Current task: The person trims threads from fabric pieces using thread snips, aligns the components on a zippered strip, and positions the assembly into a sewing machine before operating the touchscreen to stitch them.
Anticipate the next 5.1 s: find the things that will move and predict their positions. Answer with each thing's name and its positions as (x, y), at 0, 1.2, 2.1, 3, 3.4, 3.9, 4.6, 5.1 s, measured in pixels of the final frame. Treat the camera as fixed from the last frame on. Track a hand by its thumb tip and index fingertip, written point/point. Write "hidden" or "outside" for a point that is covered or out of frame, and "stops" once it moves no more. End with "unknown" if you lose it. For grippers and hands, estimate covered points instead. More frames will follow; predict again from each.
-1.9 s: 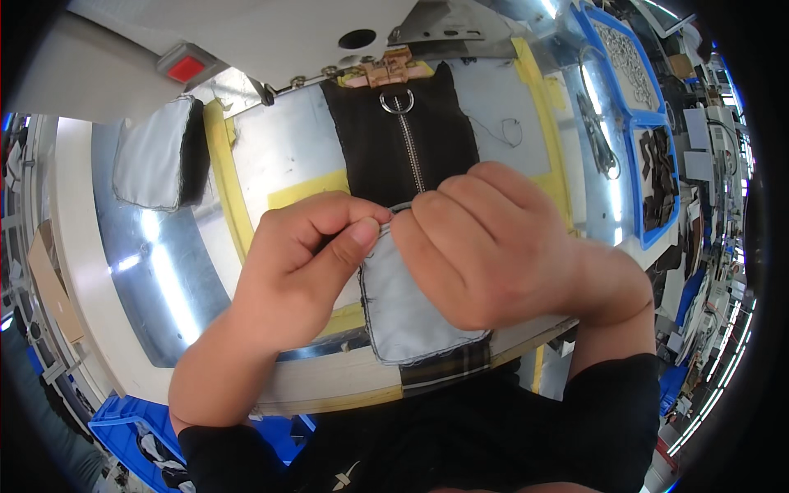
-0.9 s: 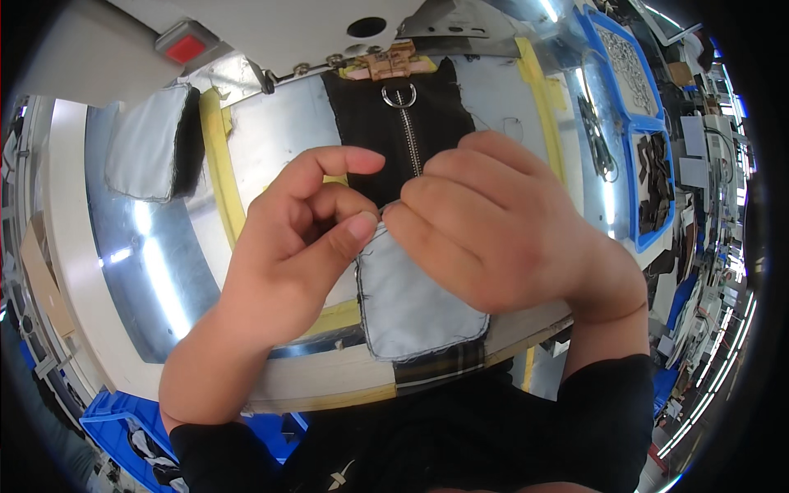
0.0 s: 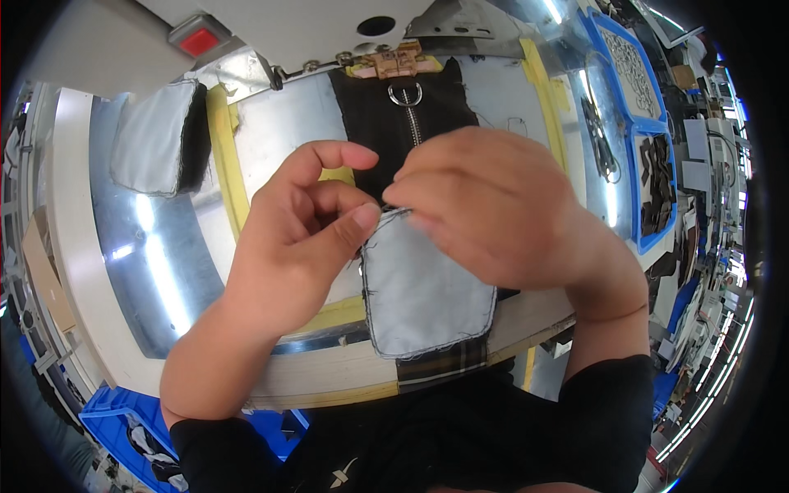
grey-lined fabric pouch piece: (428, 281) (438, 260) (440, 274) (419, 285) (417, 288) (418, 287) (442, 247) (434, 257)
left hand: (372, 210)/(365, 160) (364, 210)/(365, 175) (367, 227)/(375, 177) (372, 234)/(381, 232) (377, 238)/(386, 236) (377, 238)/(386, 236) (361, 248)/(363, 246) (380, 247)/(384, 233)
right hand: (428, 215)/(414, 196) (531, 164)/(525, 170) (429, 221)/(442, 212) (438, 228)/(426, 217) (461, 244)/(447, 224) (464, 242)/(451, 227) (535, 95)/(536, 113) (447, 220)/(433, 203)

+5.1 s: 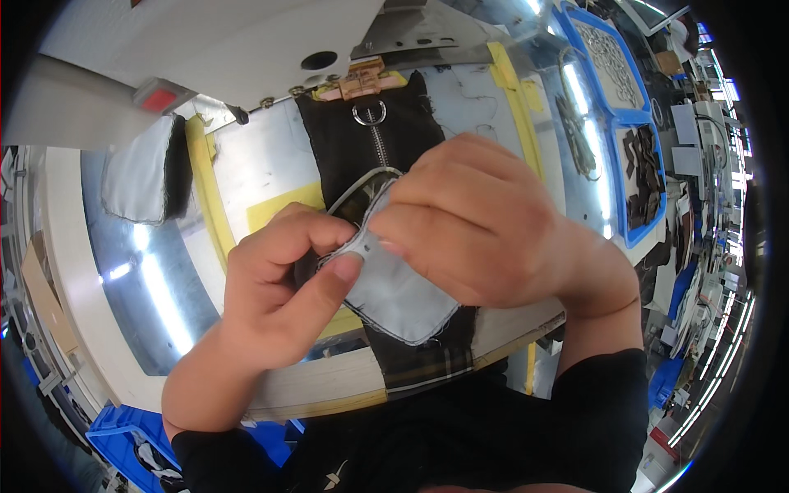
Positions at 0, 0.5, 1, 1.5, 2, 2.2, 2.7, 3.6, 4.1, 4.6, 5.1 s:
grey-lined fabric pouch piece: (402, 271) (400, 273) (398, 276) (381, 275) (375, 275) (376, 275) (372, 276) (392, 297) (392, 300) (388, 306) (382, 303)
left hand: (351, 265)/(354, 251) (353, 268)/(355, 249) (340, 263)/(348, 247) (333, 240)/(326, 230) (323, 226)/(315, 224) (325, 227)/(317, 225) (324, 228)/(316, 221) (351, 271)/(340, 239) (354, 263)/(353, 248) (352, 265)/(351, 250) (352, 263)/(349, 253)
right hand: (415, 235)/(395, 222) (415, 234)/(406, 215) (388, 255)/(396, 239) (407, 216)/(432, 199) (432, 174)/(440, 179) (439, 153)/(447, 162) (497, 66)/(488, 56) (414, 247)/(402, 245) (397, 261)/(392, 236) (395, 257)/(400, 246) (396, 250)/(389, 244)

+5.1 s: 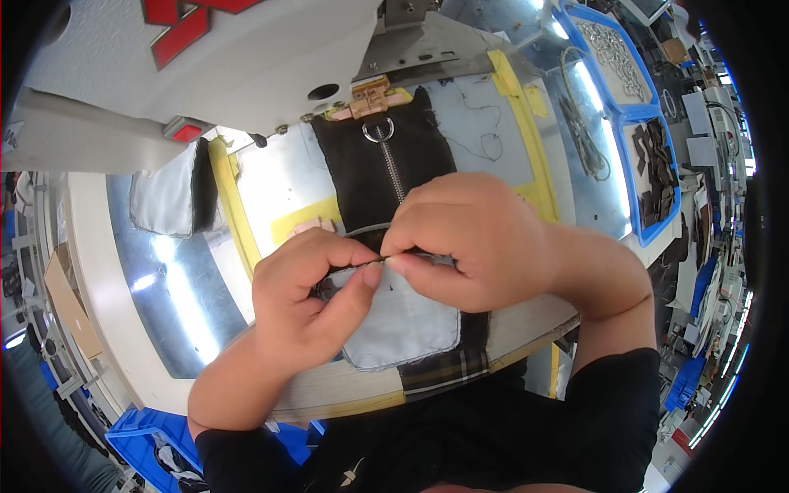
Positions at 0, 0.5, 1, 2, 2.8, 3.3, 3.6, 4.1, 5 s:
grey-lined fabric pouch piece: (397, 308) (399, 310) (371, 287) (362, 288) (381, 315) (388, 315) (387, 319) (389, 325) (399, 322)
left hand: (369, 272)/(365, 263) (365, 271)/(363, 263) (316, 241)/(315, 242) (306, 240)/(305, 241) (367, 250)/(366, 251) (375, 245)/(374, 247) (378, 248)/(379, 249) (382, 251)/(380, 255) (390, 256)/(390, 256)
right hand: (409, 259)/(402, 253) (401, 260)/(413, 252) (560, 1)/outside (622, 3)/outside unknown

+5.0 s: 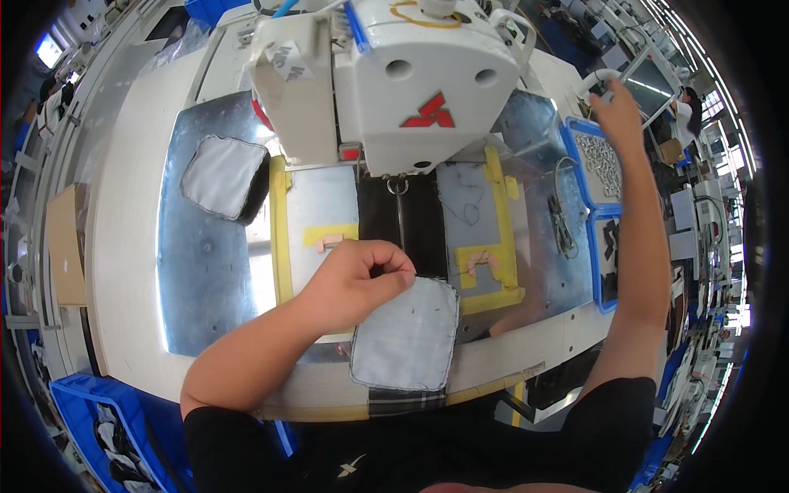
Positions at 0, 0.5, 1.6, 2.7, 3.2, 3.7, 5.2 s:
grey-lined fabric pouch piece: (404, 333) (392, 279) (395, 263) (361, 237) (375, 239) (383, 241) (396, 233)
left hand: (408, 281)/(407, 283) (375, 235)/(375, 232) (365, 214)/(358, 216) (337, 186)/(334, 169) (348, 188)/(345, 171) (336, 194)/(337, 174) (338, 196)/(340, 182)
right hand: (593, 93)/(611, 72) (404, 245)/(397, 227) (400, 214)/(404, 214) (401, 181)/(401, 183) (401, 179)/(408, 182) (405, 179)/(410, 179) (419, 181)/(428, 182)

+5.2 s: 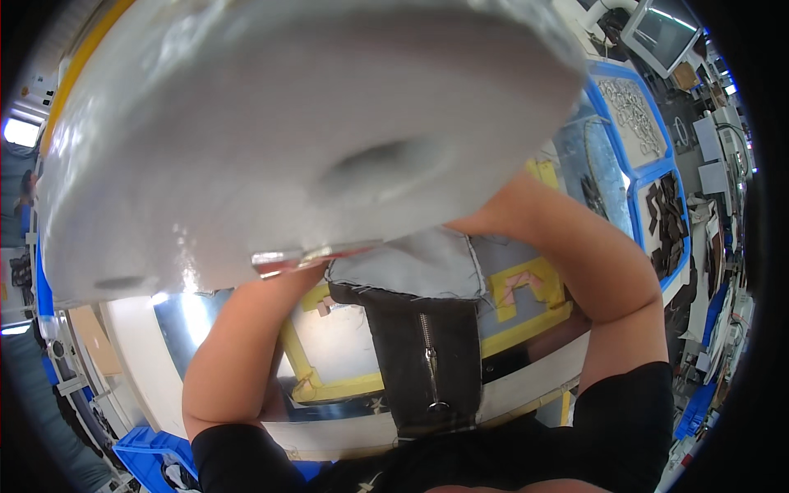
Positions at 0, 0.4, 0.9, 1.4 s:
grey-lined fabric pouch piece: (404, 259) (416, 268) (420, 277) (425, 280)
left hand: (330, 224)/(329, 205) (322, 241)/(324, 216) (388, 359)/(362, 307) (410, 349)/(411, 268)

